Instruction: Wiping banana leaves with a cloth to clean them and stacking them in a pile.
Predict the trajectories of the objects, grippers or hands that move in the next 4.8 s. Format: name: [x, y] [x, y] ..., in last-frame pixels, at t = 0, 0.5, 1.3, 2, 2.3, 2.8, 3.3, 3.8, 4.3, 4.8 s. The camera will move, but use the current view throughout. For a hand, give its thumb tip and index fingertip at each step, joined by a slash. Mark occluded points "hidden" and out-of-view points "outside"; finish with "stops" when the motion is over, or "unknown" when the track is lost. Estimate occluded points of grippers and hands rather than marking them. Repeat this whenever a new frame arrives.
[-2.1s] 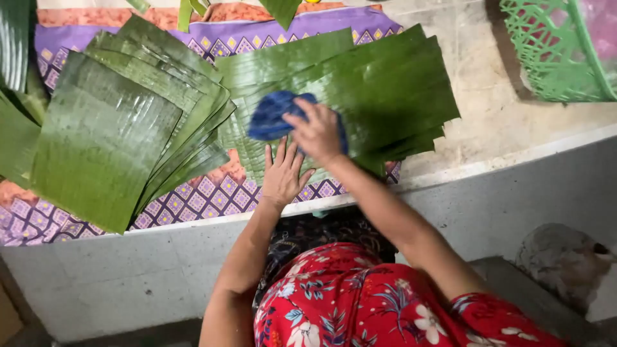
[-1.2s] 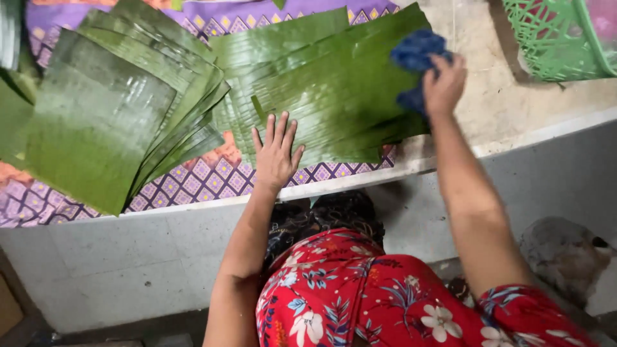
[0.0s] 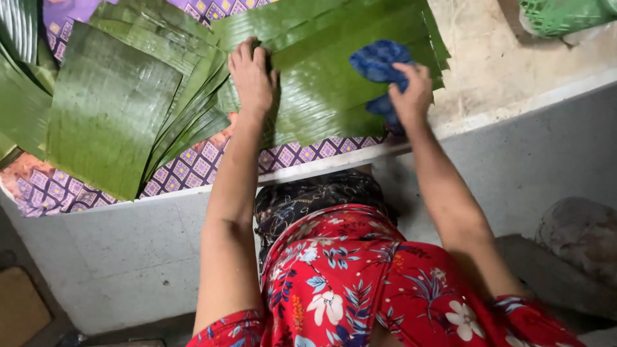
blue cloth: [384, 72] [437, 100] [426, 62] [365, 1] [282, 101] [398, 43] [351, 34] [389, 7] [412, 41] [412, 7]
cut banana leaf: [342, 77] [348, 68] [329, 69] [329, 68] [329, 68] [329, 68] [329, 68] [329, 68] [329, 68] [270, 52]
left hand: [277, 70]/[266, 55] [262, 60]/[266, 55] [283, 129]/[284, 115] [281, 137]/[284, 123] [280, 137]/[278, 134] [282, 134]/[280, 127] [280, 134]/[282, 128] [282, 135]/[282, 133] [284, 136]/[281, 133] [189, 85]/[184, 76]
right hand: [393, 84]/[397, 63] [446, 104]/[457, 87] [434, 74]/[449, 51] [384, 9]/outside [312, 110]/[290, 101] [432, 43]/[430, 32] [344, 61]/[335, 41] [397, 28]/[388, 3] [418, 65]/[407, 50] [432, 9]/outside

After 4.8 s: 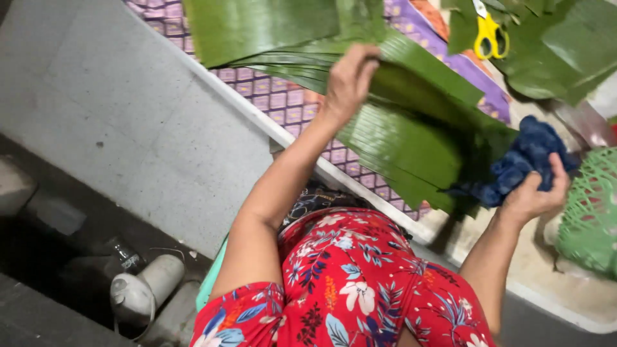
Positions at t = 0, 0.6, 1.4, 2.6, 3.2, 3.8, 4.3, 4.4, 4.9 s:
blue cloth: [525, 162] [359, 62] [442, 99] [452, 143] [403, 110] [409, 140] [491, 189] [492, 188] [512, 217]
cut banana leaf: [429, 96] [290, 8] [285, 2] stops
cut banana leaf: [415, 159] [415, 159] [415, 159] [415, 159] [415, 159] [415, 159] [432, 145] [437, 144] [493, 118]
left hand: [374, 61]/[377, 52] outside [368, 154]/[375, 128] [351, 164]/[362, 137] [372, 112]/[384, 85] [373, 112]/[390, 87] [382, 108]/[387, 94] [392, 97]/[391, 95] [458, 114]/[449, 122]
right hand: [536, 176]/[554, 155] [390, 88]/[390, 64] [428, 127]/[438, 111] [426, 146]/[427, 139] [397, 122]/[402, 110] [379, 156]/[388, 141] [466, 196]/[481, 184] [471, 195]/[482, 182] [507, 222]/[523, 213]

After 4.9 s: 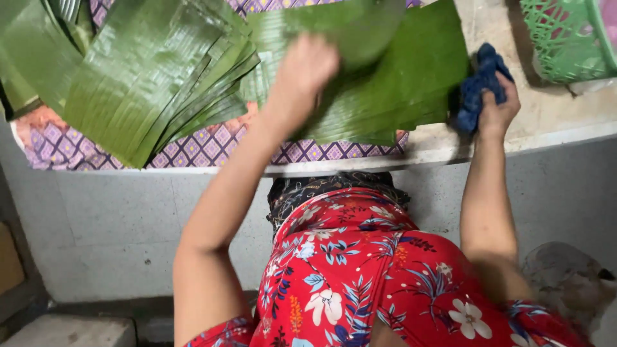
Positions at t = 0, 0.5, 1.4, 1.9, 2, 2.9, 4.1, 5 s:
blue cloth: [481, 87] [445, 76] [399, 29] [371, 30] [335, 61] [343, 55] [343, 55] [444, 61]
cut banana leaf: [362, 34] [352, 72] [361, 44] [361, 44] [361, 44] [361, 44] [361, 44] [367, 76]
left hand: [329, 57]/[330, 68] [317, 107]/[301, 79] [319, 111]/[302, 81] [319, 99]/[302, 71] [314, 106]/[304, 73] [310, 76]/[279, 51] [316, 49]/[299, 24] [305, 79]/[292, 43]
right hand: [487, 90]/[496, 71] [449, 78]/[468, 60] [392, 50]/[389, 33] [355, 36]/[359, 31] [302, 98]/[314, 53] [398, 29]/[400, 8] [424, 29]/[430, 7] [463, 48]/[463, 32]

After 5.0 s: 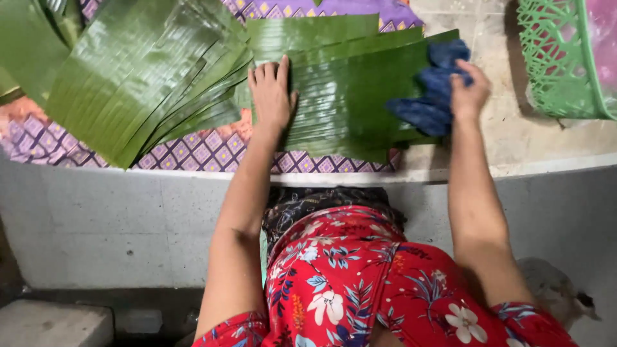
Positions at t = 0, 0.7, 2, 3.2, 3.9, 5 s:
blue cloth: [436, 89] [393, 116] [96, 74] [280, 72] [338, 45] [457, 109]
cut banana leaf: [359, 96] [258, 25] [129, 65] stops
cut banana leaf: hidden [347, 89] [347, 89] [347, 89] [347, 89] [359, 93]
left hand: [296, 92]/[284, 56] [165, 24]/[172, 16] [145, 139]/[113, 116] [292, 135]/[285, 111] [291, 129]/[288, 102] [286, 64]/[287, 66]
right hand: [456, 75]/[458, 60] [424, 90]/[427, 74] [140, 108]/[118, 89] [283, 101]/[273, 77] [342, 64]/[322, 68] [483, 101]/[484, 87]

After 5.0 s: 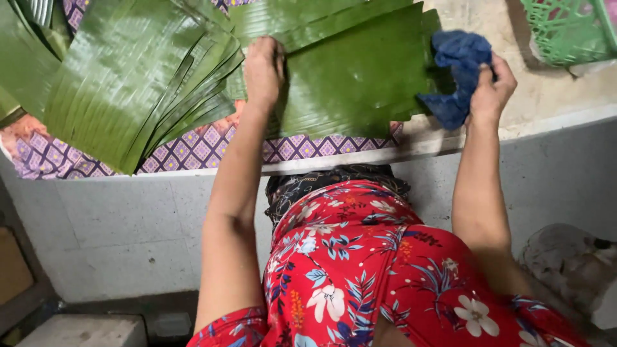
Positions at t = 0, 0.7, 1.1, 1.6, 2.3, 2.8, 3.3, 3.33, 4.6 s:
blue cloth: [458, 75] [454, 72] [291, 62] [415, 10] [433, 17] [381, 21] [333, 53] [333, 53] [310, 65]
cut banana leaf: [355, 72] [334, 54] [343, 75] stops
left hand: [277, 53]/[279, 54] [301, 104]/[278, 77] [303, 130]/[292, 106] [304, 120]/[287, 90] [302, 120]/[285, 90] [302, 119]/[286, 89] [306, 104]/[270, 73] [322, 102]/[290, 69] [307, 104]/[291, 78]
right hand: [485, 64]/[485, 48] [485, 53]/[488, 42] [280, 99]/[272, 71] [423, 7]/outside [451, 35]/[446, 13] [394, 39]/[391, 31] [400, 57]/[397, 41] [396, 59]/[394, 43] [304, 105]/[314, 74]

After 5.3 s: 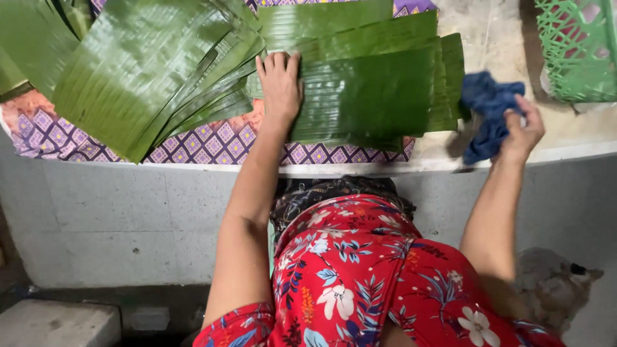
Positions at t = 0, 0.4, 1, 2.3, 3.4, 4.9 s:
blue cloth: [490, 111] [400, 119] [268, 81] [391, 57] [412, 31] [456, 57]
cut banana leaf: [362, 94] [358, 95] [121, 47] [140, 73] [143, 57] [143, 57]
left hand: [300, 79]/[296, 53] [297, 61]/[296, 59] [47, 60]/[47, 53] [163, 117]/[125, 94] [310, 125]/[297, 94] [299, 91]/[298, 85]
right hand: [509, 109]/[519, 93] [400, 107]/[395, 95] [267, 64]/[281, 68] [416, 41]/[428, 18] [409, 45]/[409, 29] [452, 80]/[451, 63]

